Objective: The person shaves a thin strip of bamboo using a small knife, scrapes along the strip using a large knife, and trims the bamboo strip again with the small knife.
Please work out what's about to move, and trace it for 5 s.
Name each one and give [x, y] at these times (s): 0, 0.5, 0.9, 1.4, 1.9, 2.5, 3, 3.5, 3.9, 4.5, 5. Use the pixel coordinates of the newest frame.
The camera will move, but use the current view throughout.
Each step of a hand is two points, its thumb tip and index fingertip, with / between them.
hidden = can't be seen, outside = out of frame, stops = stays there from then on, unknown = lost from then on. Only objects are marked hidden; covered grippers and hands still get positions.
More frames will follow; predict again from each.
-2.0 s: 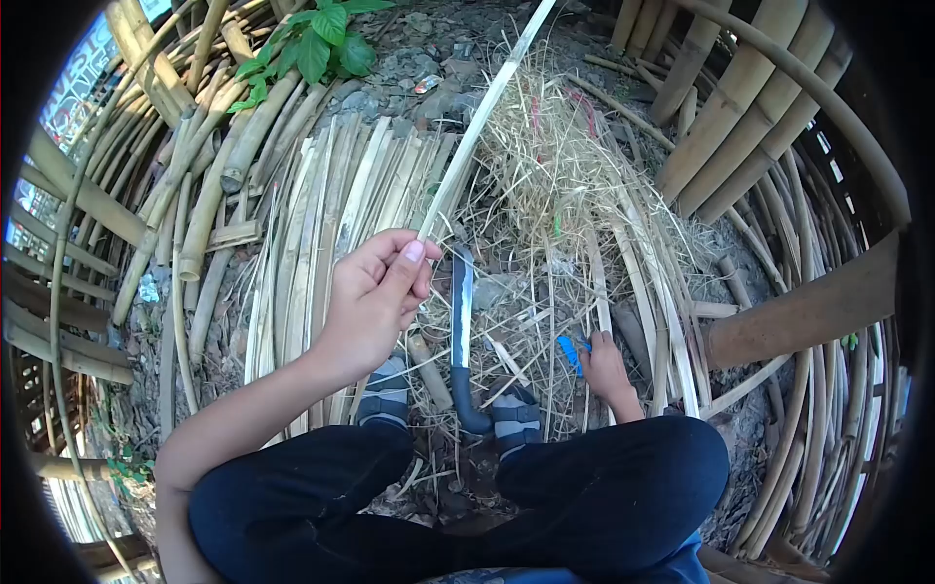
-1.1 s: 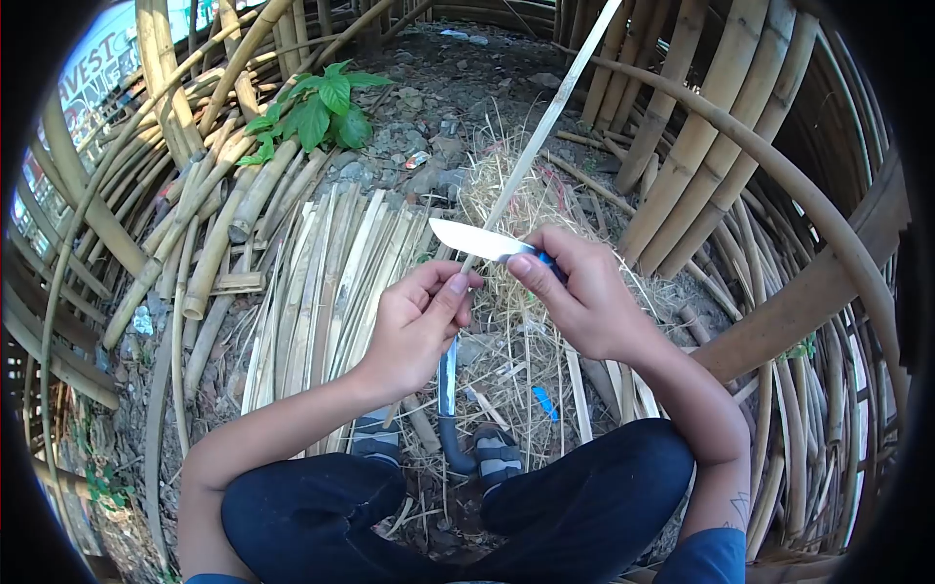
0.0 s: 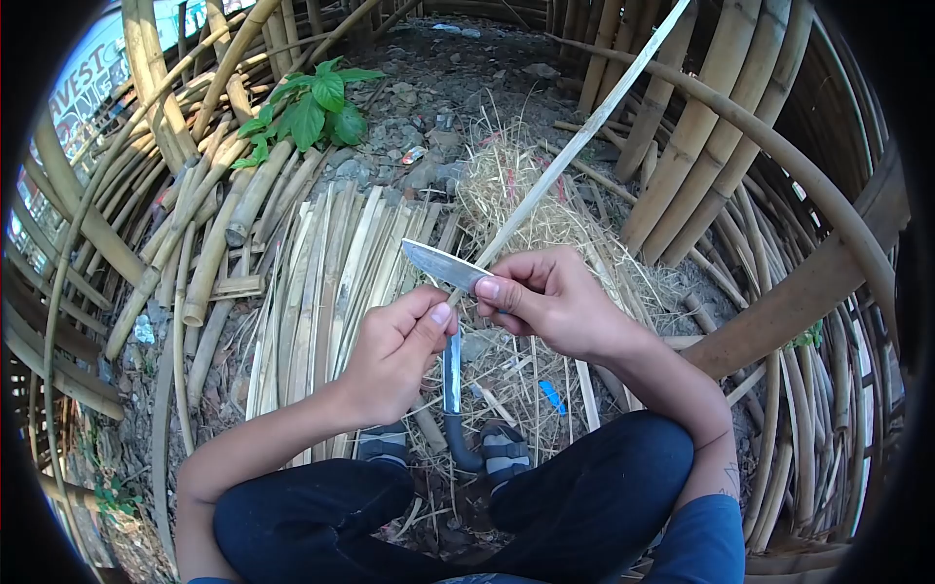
long thin bamboo strip: [544, 182] [567, 181] [565, 181] [557, 202] [564, 202] [569, 201] [572, 203] [576, 195] [532, 165] [563, 206] [554, 219]
small blue-handled knife: [476, 282] [476, 289] [478, 282] [499, 269] [526, 250] [536, 248] [541, 247] [542, 243] [632, 226] [545, 247] [536, 251]
left hand: [442, 311]/[452, 332] [434, 318]/[442, 340] [421, 320]/[426, 346] [404, 323]/[410, 352] [393, 341]/[398, 366] [384, 339]/[383, 362] [376, 346]/[380, 364] [375, 352]/[379, 367] [347, 354]/[351, 372] [368, 364]/[371, 385] [369, 358]/[371, 382]
right hand: [478, 284]/[481, 313] [482, 290]/[483, 306] [488, 282]/[486, 288] [505, 269]/[501, 278] [529, 247]/[529, 276] [546, 248]/[541, 271] [548, 247]/[544, 268] [558, 240]/[555, 257] [639, 200]/[625, 243] [549, 247]/[544, 278] [537, 254]/[539, 269]

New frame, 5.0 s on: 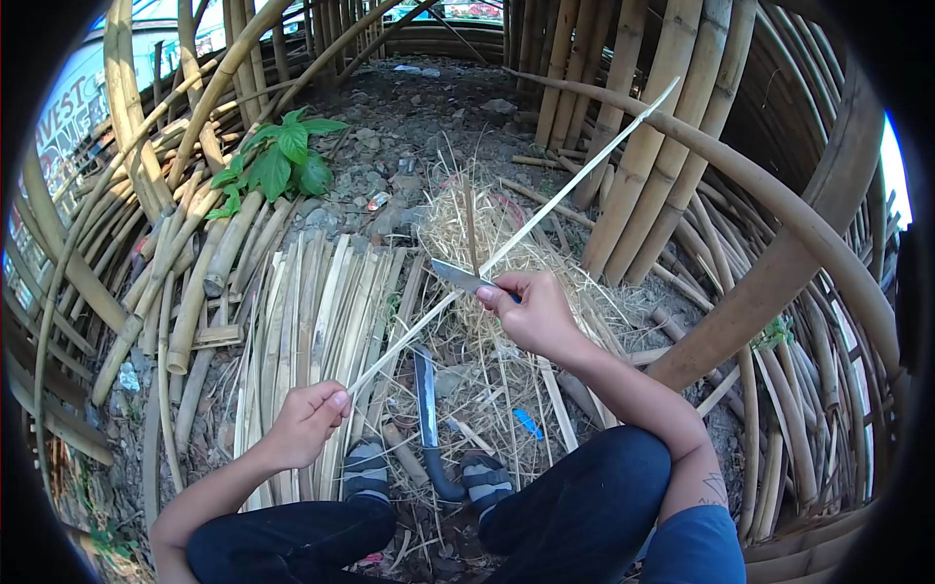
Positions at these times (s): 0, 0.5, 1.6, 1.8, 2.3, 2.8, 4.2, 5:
long thin bamboo strip: [497, 257] [503, 245] [497, 285] [495, 286] [475, 266] [463, 244] [437, 215] [414, 207]
small blue-handled knife: [482, 288] [494, 277] [479, 317] [479, 317] [473, 295] [449, 296] [547, 256] [547, 259]
left hand: [341, 394]/[344, 415] [347, 386]/[350, 411] [322, 397]/[317, 427] [320, 396]/[317, 426] [354, 393]/[358, 418] [397, 327]/[401, 355] [373, 309]/[382, 337] [335, 316]/[341, 343]
right hand: [483, 290]/[488, 303] [497, 272]/[498, 302] [480, 317]/[491, 326] [481, 319]/[492, 330] [472, 306]/[497, 302] [441, 307]/[453, 315] [511, 229]/[509, 235] [547, 225]/[535, 245]

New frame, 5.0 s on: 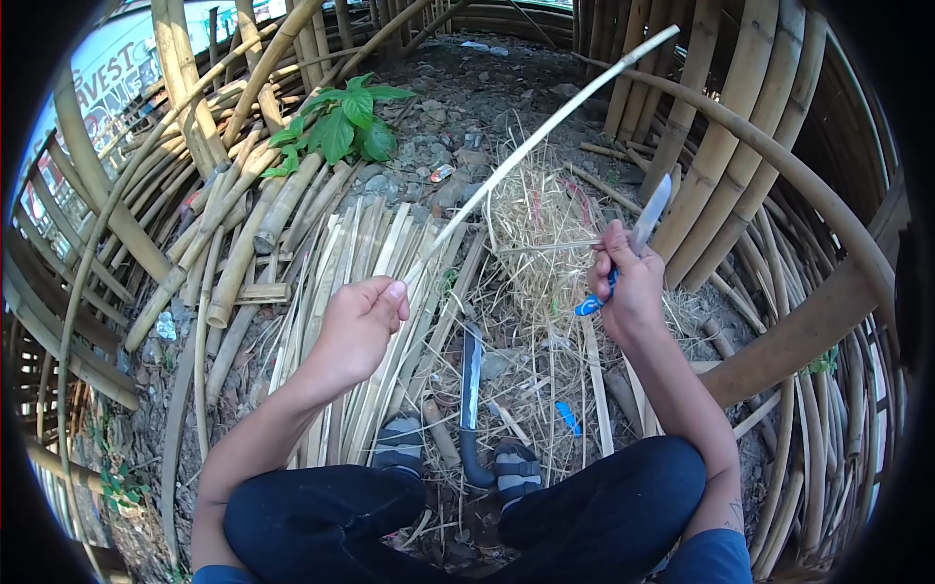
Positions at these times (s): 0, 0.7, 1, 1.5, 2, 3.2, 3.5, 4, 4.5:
long thin bamboo strip: [494, 181] [469, 153] [447, 146] [573, 216] [563, 236] [561, 241] [561, 242] [576, 231] [529, 207]
small blue-handled knife: [625, 255] [613, 360] [672, 238] [544, 267] [537, 273] [575, 247] [555, 271] [576, 253] [572, 271]
left hand: [395, 288]/[398, 318] [379, 277]/[387, 309] [360, 271]/[367, 302] [434, 332]/[429, 368] [425, 346]/[418, 380] unknown
right hand: [630, 219]/[614, 238] [593, 348]/[609, 312] [692, 210]/[665, 220] [545, 264]/[543, 304] [543, 279]/[546, 294] [573, 246]/[570, 283] [562, 273]/[566, 311] [577, 258]/[578, 287] [574, 269]/[573, 304]

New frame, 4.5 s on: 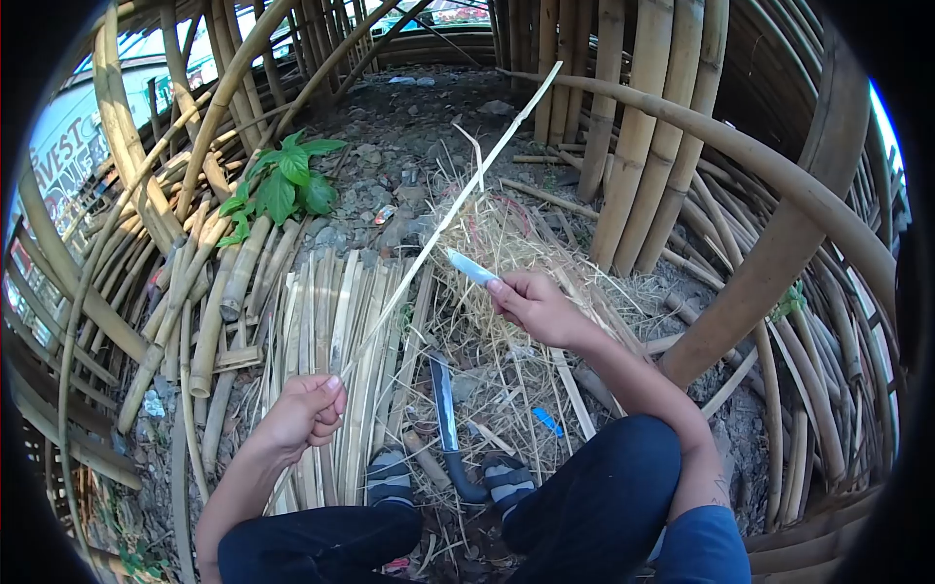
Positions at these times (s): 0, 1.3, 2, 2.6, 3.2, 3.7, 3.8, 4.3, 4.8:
long thin bamboo strip: [438, 234] [481, 268] [486, 267] [486, 278] [490, 282] [488, 288] [488, 291] [474, 295] [464, 270]
small blue-handled knife: [491, 282] [504, 269] [543, 239] [560, 235] [565, 237] [571, 248] [567, 248] [568, 269] [454, 308]
left hand: [337, 377]/[335, 409] [359, 396]/[357, 429] [345, 400]/[340, 431] [339, 408]/[331, 441] [339, 412]/[332, 445] [339, 415]/[333, 446] [340, 417]/[334, 448] [333, 414]/[325, 446] [357, 396]/[361, 420]
right hand: [491, 279]/[500, 311] [492, 275]/[519, 286] [536, 244]/[561, 257] [556, 236]/[571, 258] [560, 237]/[581, 249] [571, 237]/[566, 268] [569, 243]/[578, 266] [566, 242]/[569, 274] [446, 312]/[469, 319]

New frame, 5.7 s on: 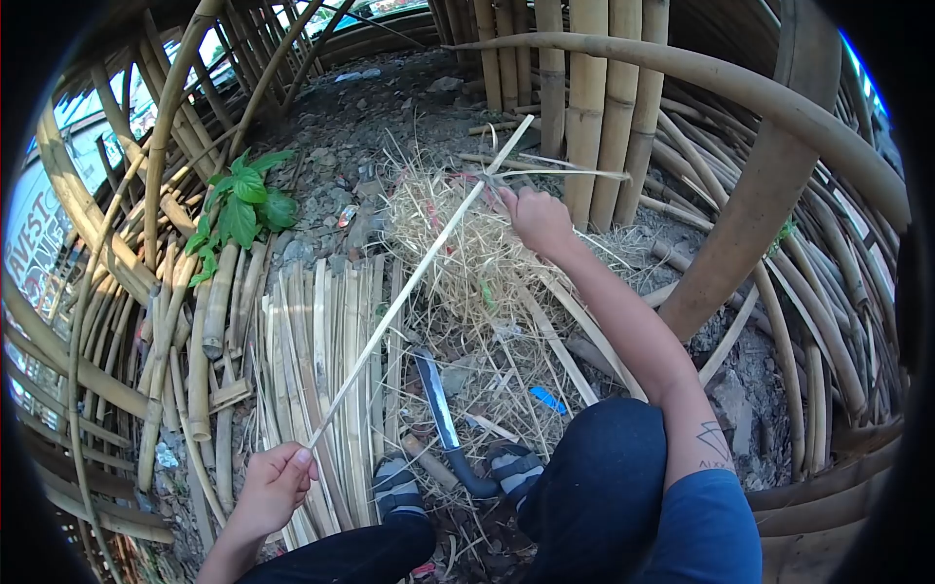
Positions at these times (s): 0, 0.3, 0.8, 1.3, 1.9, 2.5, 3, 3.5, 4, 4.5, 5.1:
long thin bamboo strip: [416, 274] [420, 273] [417, 283] [425, 283] [423, 292] [427, 283] [422, 280] [426, 293] [413, 278] [432, 309] [409, 336]
small blue-handled knife: [504, 194] [521, 208] [494, 214] [486, 218] [514, 227] [512, 241] [466, 263] [465, 279] [513, 259] [530, 233] [467, 312]
left hand: [305, 450]/[312, 478] [310, 448]/[316, 475] [305, 454]/[310, 483] [309, 455]/[313, 486] [308, 454]/[313, 486] [313, 454]/[315, 488] [311, 454]/[313, 487] [311, 459]/[312, 490] [304, 458]/[307, 488] [263, 522]/[268, 554] [269, 529]/[272, 564]
right hand: [507, 192]/[527, 208] [518, 194]/[525, 221] [489, 214]/[505, 228] [488, 218]/[510, 231] [503, 222]/[525, 244] [513, 225]/[509, 250] [465, 267]/[481, 268] [464, 285]/[485, 277] [513, 256]/[529, 264] [507, 258]/[527, 262] [475, 292]/[500, 291]

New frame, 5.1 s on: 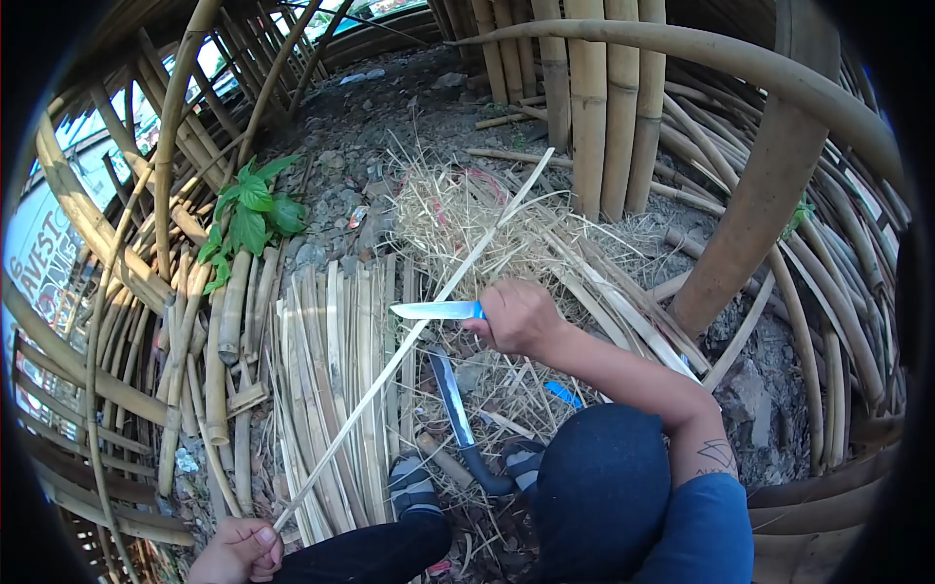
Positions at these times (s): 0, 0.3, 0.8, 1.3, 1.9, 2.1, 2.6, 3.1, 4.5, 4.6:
long thin bamboo strip: [412, 336] [405, 328] [430, 294] [366, 281] [364, 300] [359, 301] [332, 319] [348, 342] [334, 352] [335, 354]
small blue-handled knife: [470, 310] [497, 269] [510, 234] [401, 270] [407, 265] [413, 249] [373, 300] [385, 305] [351, 377] [351, 377]
left hand: [275, 529]/[278, 563] [270, 527]/[276, 560] [266, 521]/[280, 542] [364, 293]/[382, 302] [363, 313]/[390, 335] [351, 311]/[381, 342] [324, 336]/[336, 364] [334, 352]/[345, 391] [312, 383]/[316, 426] [312, 388]/[313, 435]
right hand: [478, 288]/[504, 286] [492, 274]/[513, 282] [482, 229]/[478, 245] [381, 296]/[390, 302] [389, 277]/[400, 265] [379, 273]/[388, 271] [367, 296]/[370, 290] [368, 320]/[390, 324] [338, 381]/[362, 412] [339, 383]/[369, 416]

